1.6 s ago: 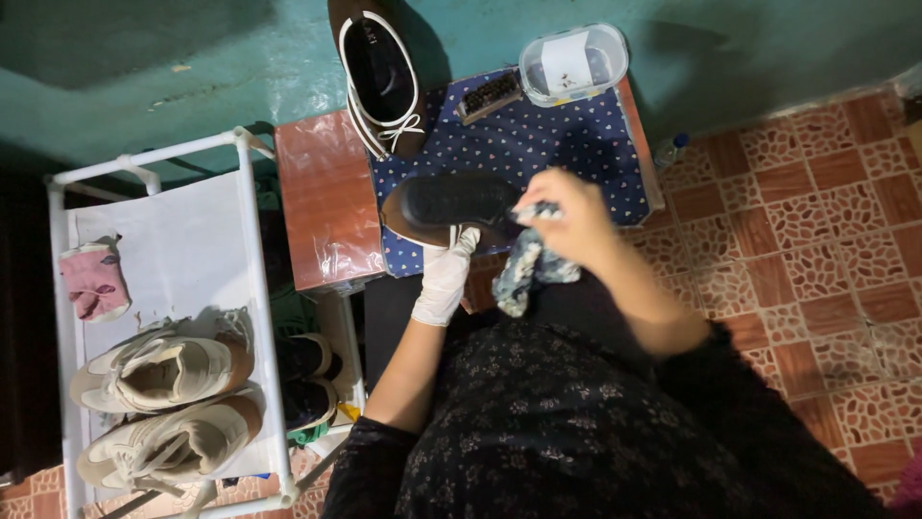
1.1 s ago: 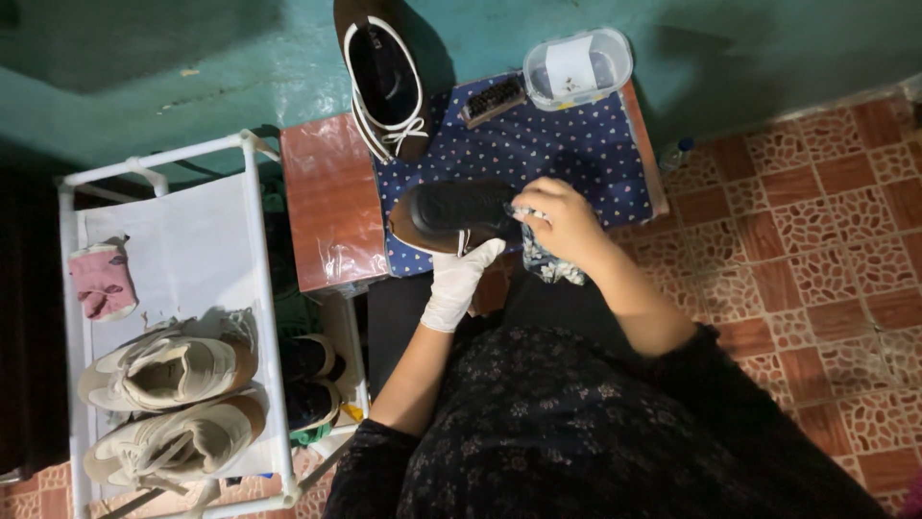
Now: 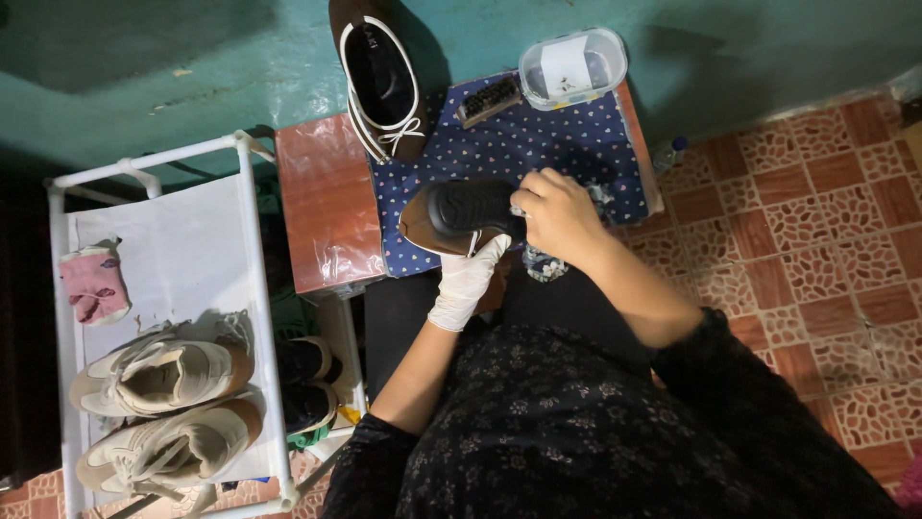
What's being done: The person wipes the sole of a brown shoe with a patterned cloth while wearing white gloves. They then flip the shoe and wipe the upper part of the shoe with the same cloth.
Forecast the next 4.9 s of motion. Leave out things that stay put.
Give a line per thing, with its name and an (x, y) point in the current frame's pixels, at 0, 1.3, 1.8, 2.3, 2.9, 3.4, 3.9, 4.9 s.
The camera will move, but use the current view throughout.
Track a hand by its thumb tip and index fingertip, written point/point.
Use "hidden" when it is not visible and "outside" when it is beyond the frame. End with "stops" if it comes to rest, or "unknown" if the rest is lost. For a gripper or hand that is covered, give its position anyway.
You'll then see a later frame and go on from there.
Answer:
blue and white patterned cloth: (546, 255) (527, 266) (525, 265) (531, 257) (529, 262) (531, 271) (615, 215) (546, 257)
left hand: (508, 240)/(498, 218) (502, 240)/(490, 214) (499, 241)/(489, 217) (494, 238)/(489, 222) (505, 238)/(497, 218) (504, 239)/(489, 214) (489, 233)/(475, 212) (486, 236)/(476, 217)
right hand: (525, 206)/(517, 204) (513, 218)/(507, 213) (509, 232)/(506, 225) (523, 214)/(517, 207) (524, 219)/(513, 213) (529, 239)/(521, 234) (532, 221)/(522, 213) (507, 234)/(494, 228)

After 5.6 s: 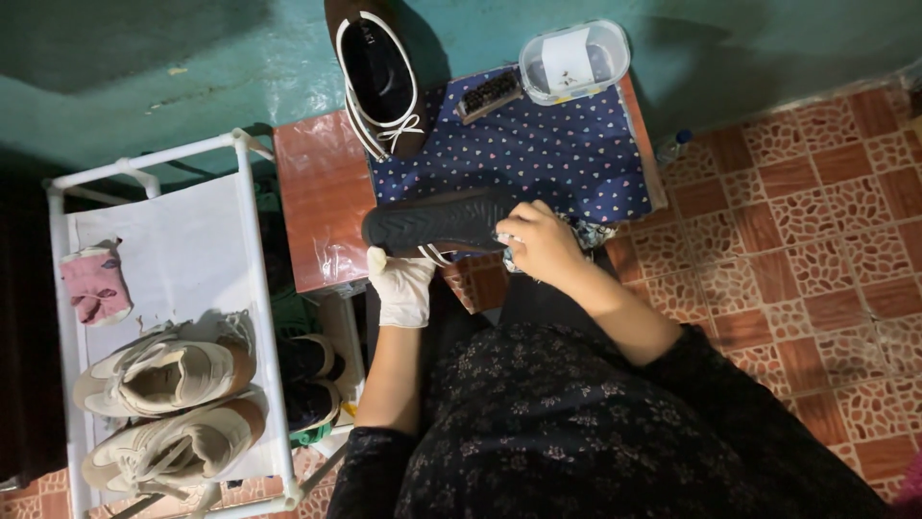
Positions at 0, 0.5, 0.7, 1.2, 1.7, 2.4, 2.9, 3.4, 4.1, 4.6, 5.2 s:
brown shoe with white trim and black sole: (444, 225) (437, 225) (445, 225) (449, 223) (453, 222) (450, 219) (455, 219) (464, 223) (513, 214) (507, 220) (495, 194)
blue and white patterned cloth: (576, 238) (546, 216) (554, 219) (541, 192) (530, 159) (559, 207) (579, 203) (604, 210) (648, 173) (601, 157) (632, 144)
left hand: (380, 248)/(386, 210) (380, 244)/(385, 212) (382, 241)/(387, 215) (383, 244)/(388, 209) (381, 240)/(388, 209) (380, 236)/(386, 205) (379, 231)/(388, 206) (409, 219)/(399, 216) (488, 301)/(481, 250) (486, 289)/(474, 261) (429, 211)/(441, 207)
right hand: (509, 238)/(498, 234) (440, 229)/(440, 213) (469, 220)/(467, 215) (523, 146)/(526, 111) (504, 162)/(514, 148) (480, 195)/(501, 184) (499, 207)/(511, 193) (587, 173)/(605, 173) (669, 121)/(681, 117) (512, 155)/(535, 160) (665, 93)/(655, 104)

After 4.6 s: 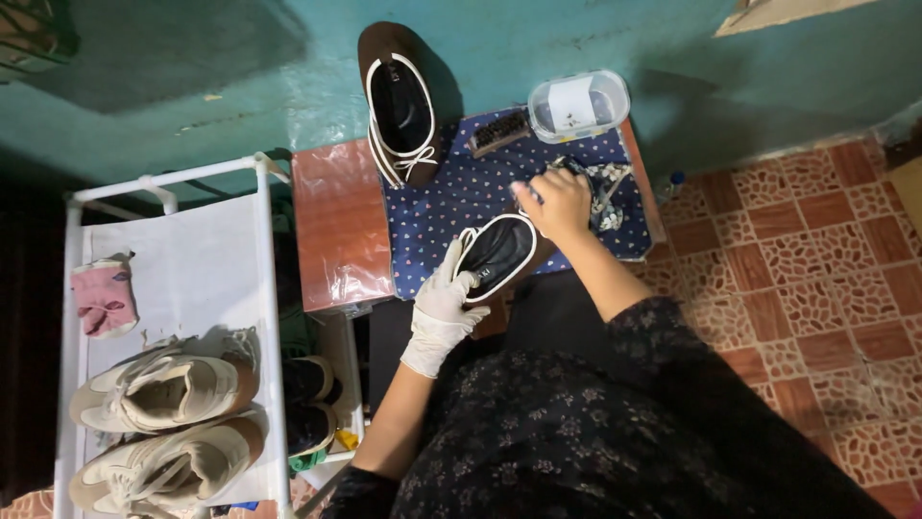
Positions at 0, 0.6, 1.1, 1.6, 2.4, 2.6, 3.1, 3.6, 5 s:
brown shoe with white trim and black sole: (507, 248) (497, 223) (460, 243) (459, 246) (468, 242) (489, 231) (483, 232) (489, 227) (496, 232)
blue and white patterned cloth: (596, 193) (625, 182) (523, 193) (524, 198) (532, 210) (562, 207) (560, 232) (558, 263) (562, 201)
left hand: (485, 314)/(474, 286) (435, 236)/(445, 234) (441, 244)/(435, 245) (434, 242)/(431, 250) (440, 246)/(435, 250) (440, 241)/(437, 247) (438, 239)/(434, 243) (442, 237)/(436, 237) (505, 265)/(510, 242)
right hand: (514, 187)/(535, 194) (655, 138)/(646, 147) (457, 206)/(471, 201) (461, 219)/(467, 211) (476, 242)/(477, 214) (523, 198)/(535, 174) (511, 219)/(508, 197) (516, 243)/(510, 221) (495, 212)/(502, 191)

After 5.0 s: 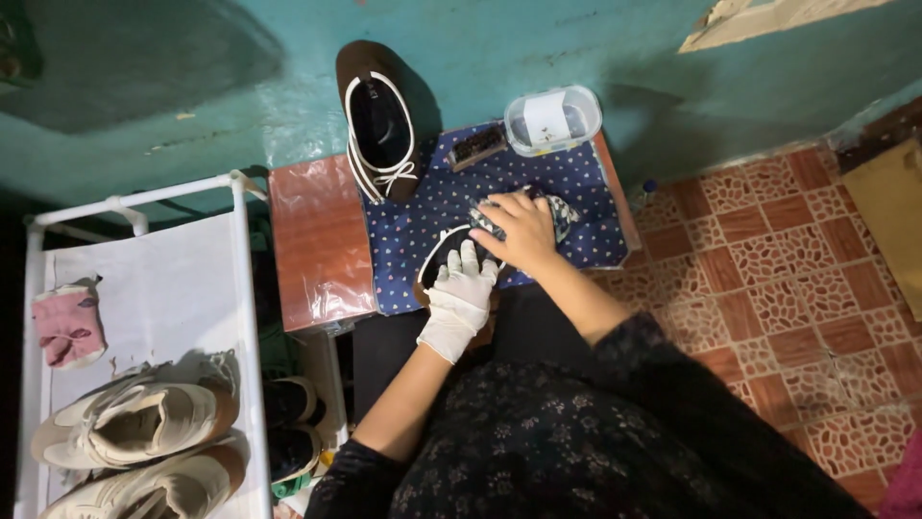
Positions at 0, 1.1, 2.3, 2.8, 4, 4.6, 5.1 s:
blue and white patterned cloth: (536, 216) (493, 257) (520, 218) (504, 196) (510, 219) (505, 185) (497, 223)
left hand: (483, 280)/(487, 257) (482, 286)/(478, 277) (480, 277)/(483, 263) (478, 283)/(486, 262) (483, 302)/(486, 268) (486, 290)/(471, 246) (456, 300)/(422, 245)
right hand: (471, 229)/(477, 207) (484, 218)/(494, 185) (444, 223)/(466, 218) (508, 159)/(501, 184) (462, 234)/(472, 213) (512, 174)/(509, 167) (448, 242)/(459, 223)

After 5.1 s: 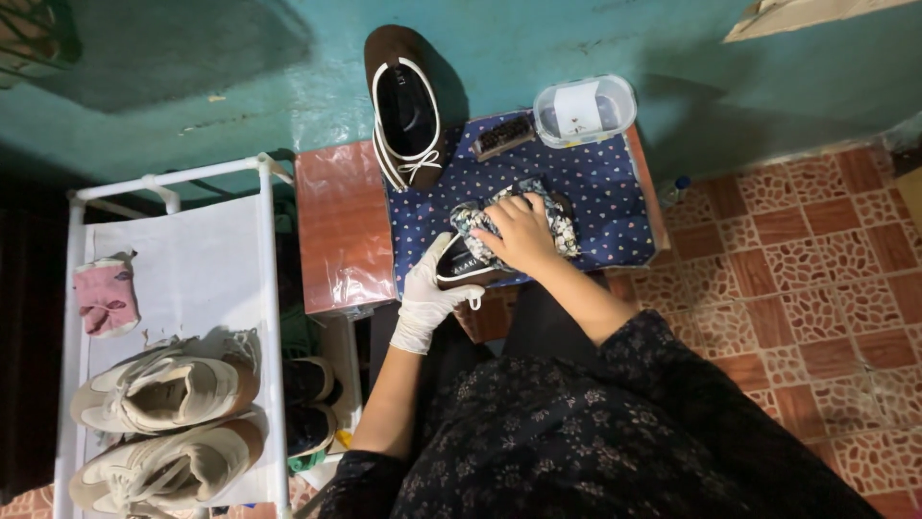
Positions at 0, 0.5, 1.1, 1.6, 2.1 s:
blue and white patterned cloth: (524, 213) (512, 186) (501, 204) (522, 211) (528, 186)
right hand: (473, 231)/(485, 212) (508, 177)/(512, 167) (501, 201)/(502, 182) (484, 233)/(498, 205) (544, 158)/(541, 181)

